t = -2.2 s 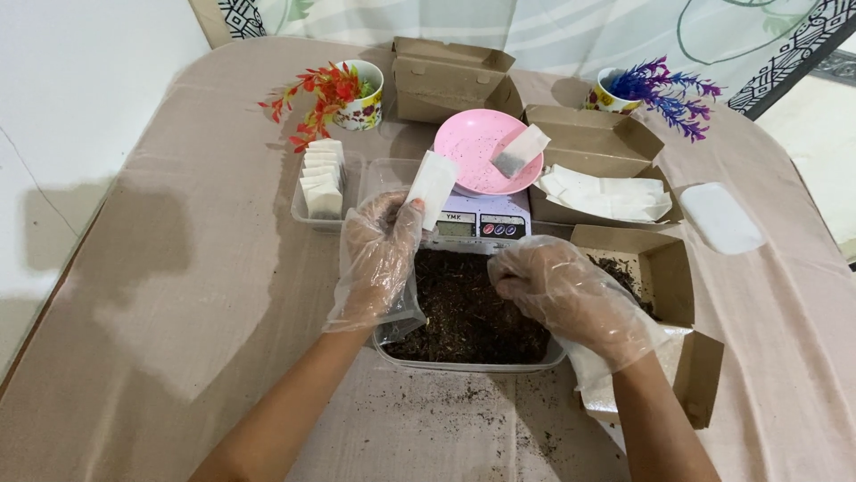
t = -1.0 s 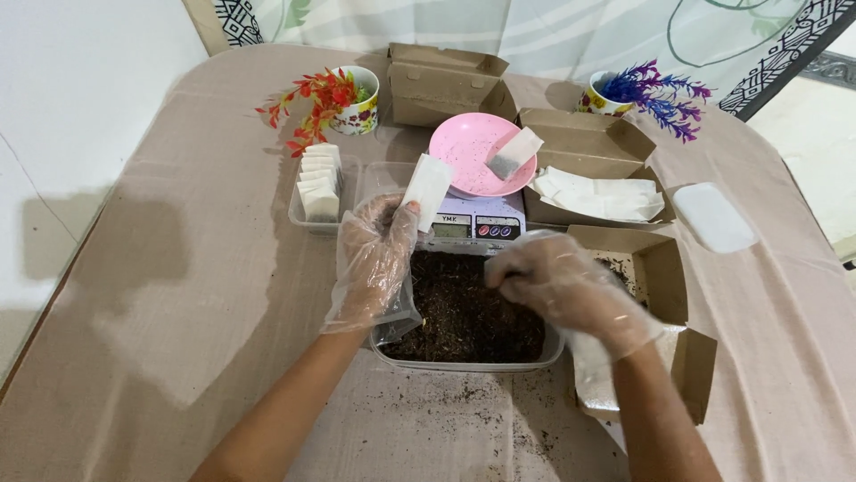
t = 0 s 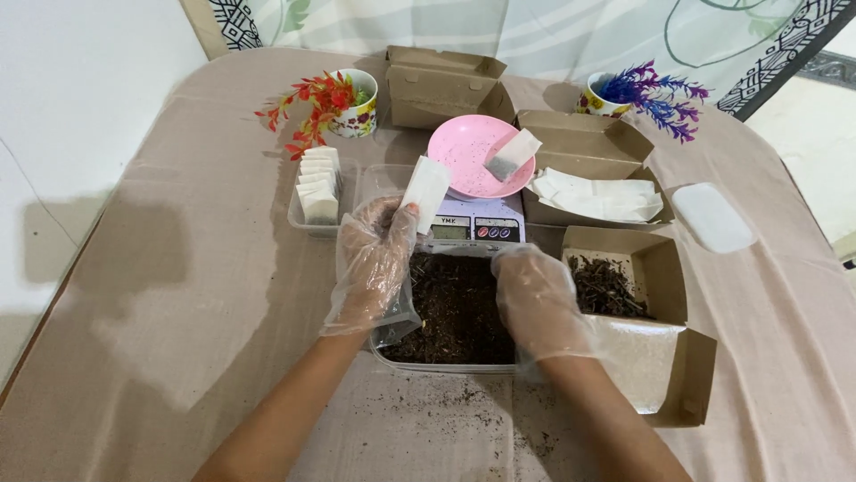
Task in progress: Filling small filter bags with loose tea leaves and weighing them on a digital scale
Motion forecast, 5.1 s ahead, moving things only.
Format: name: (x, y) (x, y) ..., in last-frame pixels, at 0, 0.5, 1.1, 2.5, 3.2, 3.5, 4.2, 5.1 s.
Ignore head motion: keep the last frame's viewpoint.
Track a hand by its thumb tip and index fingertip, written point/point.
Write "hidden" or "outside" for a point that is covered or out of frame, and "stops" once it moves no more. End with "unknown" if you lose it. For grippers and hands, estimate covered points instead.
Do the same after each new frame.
right hand: (516, 282)/(505, 286) (491, 269)/(485, 275) (441, 266)/(444, 259) (482, 314)/(467, 296) (511, 285)/(514, 281) (507, 289)/(514, 287) (488, 286)/(484, 290) (482, 323)/(476, 311)

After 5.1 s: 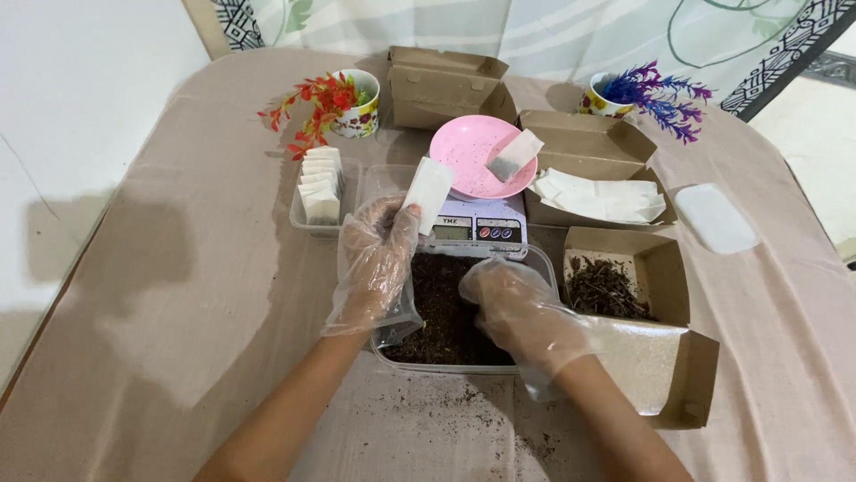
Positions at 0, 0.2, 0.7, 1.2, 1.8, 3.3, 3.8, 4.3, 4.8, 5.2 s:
white filter tea bag: (428, 194) (428, 194) (429, 193) (429, 194) (428, 194) (429, 194) (428, 194) (429, 194) (448, 197) (470, 220)
left hand: (424, 206)/(424, 209) (426, 204)/(419, 209) (423, 206)/(421, 209) (425, 206)/(423, 208) (421, 207)/(422, 210) (426, 206)/(423, 208) (424, 204)/(421, 208) (422, 204)/(419, 207) (448, 205)/(443, 205) (471, 229)/(467, 231)
right hand: (482, 323)/(476, 311) (473, 305)/(474, 297) (578, 260)/(570, 260) (486, 324)/(468, 302) (441, 297)/(455, 277) (489, 307)/(474, 300) (526, 281)/(531, 279) (504, 296)/(496, 300) (491, 305)/(484, 309) (493, 293)/(473, 285)

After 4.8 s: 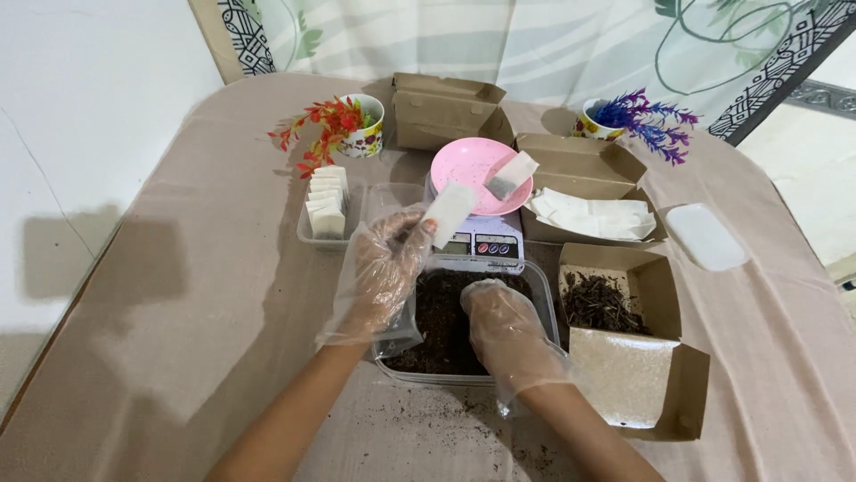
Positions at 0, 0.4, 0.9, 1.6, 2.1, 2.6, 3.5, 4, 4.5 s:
white filter tea bag: (448, 213) (469, 234) (483, 263) (482, 283) (496, 272) (490, 263) (485, 262) (480, 254) (479, 253)
left hand: (448, 221)/(443, 221) (470, 243)/(466, 245) (467, 261)/(464, 269) (465, 278)/(468, 282) (486, 277)/(493, 268) (482, 268)/(481, 263) (497, 262)/(477, 263) (486, 274)/(487, 264) (481, 272)/(473, 286)
right hand: (489, 318)/(482, 322) (490, 304)/(471, 297) (507, 302)/(510, 305) (506, 280)/(500, 276) (499, 277)/(500, 270) (493, 279)/(489, 274) (484, 276)/(488, 265) (480, 279)/(481, 273) (484, 269)/(493, 259)

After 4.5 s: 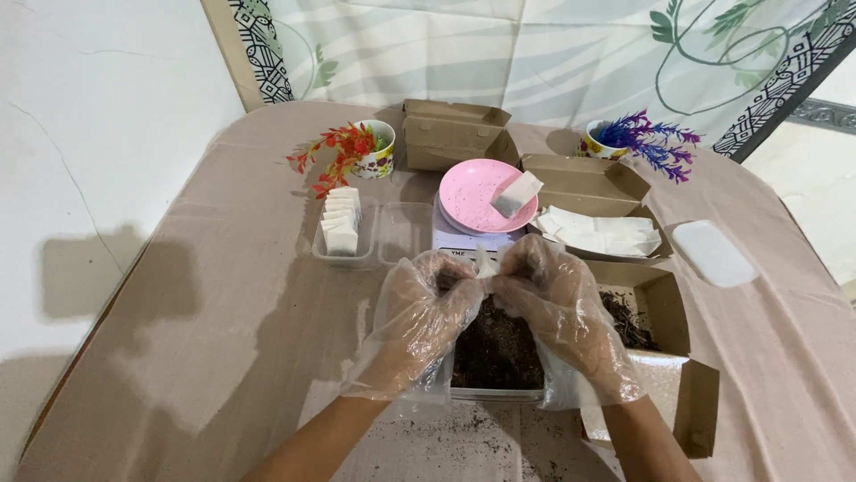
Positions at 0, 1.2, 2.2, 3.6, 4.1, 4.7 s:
white filter tea bag: (483, 266) (487, 264) (496, 263) (476, 257) (476, 262) (493, 293)
left hand: (485, 285)/(478, 298) (489, 280)/(479, 263) (489, 273)/(489, 271) (457, 259)/(455, 263) (452, 265)/(452, 268) (484, 297)/(484, 299)
right hand: (488, 282)/(496, 272) (492, 295)/(488, 264) (499, 275)/(497, 242) (495, 337)/(485, 338) (492, 322)/(484, 318) (520, 295)/(511, 281)

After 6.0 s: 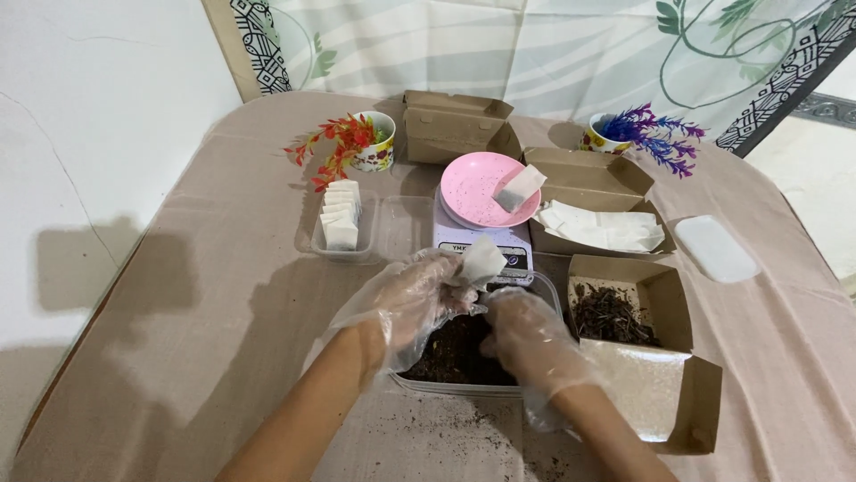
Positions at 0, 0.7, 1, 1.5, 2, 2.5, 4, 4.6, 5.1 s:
white filter tea bag: (481, 262) (484, 270) (495, 280) (489, 268) (501, 262) (506, 253) (486, 246) (503, 267) (500, 273)
left hand: (460, 269)/(465, 260) (465, 267)/(461, 267) (481, 274)/(484, 279) (470, 267)/(484, 277) (472, 276)/(483, 267) (474, 289)/(488, 278) (472, 258)/(476, 252) (479, 268)/(481, 269) (483, 253)/(482, 256)
right hand: (501, 328)/(494, 330) (524, 309)/(515, 298) (534, 285)/(524, 274) (535, 284)/(527, 264) (511, 275)/(518, 273) (503, 272)/(509, 270) (507, 285)/(487, 286) (494, 296)/(498, 257) (512, 262)/(516, 278)

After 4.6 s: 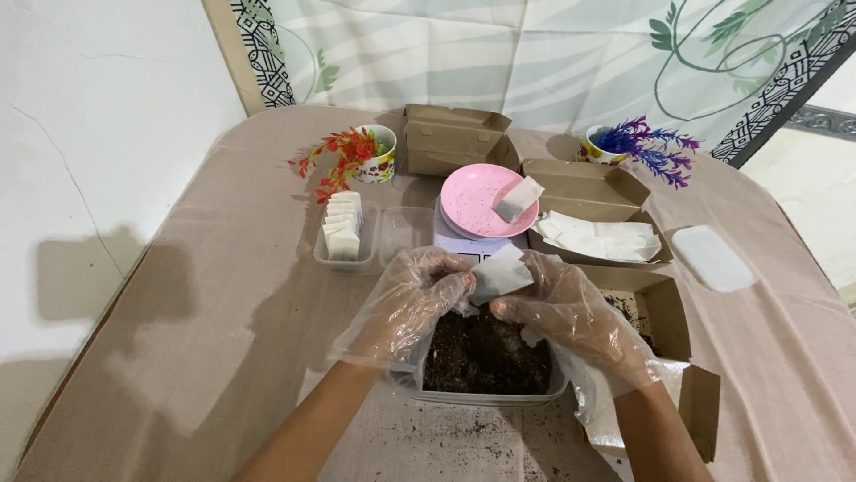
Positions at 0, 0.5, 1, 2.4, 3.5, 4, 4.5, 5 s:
white filter tea bag: (499, 274) (496, 281) (493, 294) (486, 262) (493, 258) (494, 261) (498, 276) (484, 187)
left hand: (476, 276)/(477, 277) (479, 261)/(478, 264) (458, 253)/(460, 253) (474, 279)/(469, 262) (469, 276)/(484, 266) (508, 285)/(487, 272) (487, 307)/(491, 294) (459, 249)/(457, 268)
right hand: (490, 303)/(495, 266) (508, 270)/(512, 286) (515, 284)/(510, 303) (490, 282)/(501, 287) (499, 267)/(512, 262) (504, 270)/(501, 266) (522, 271)/(528, 250) (492, 182)/(485, 179)

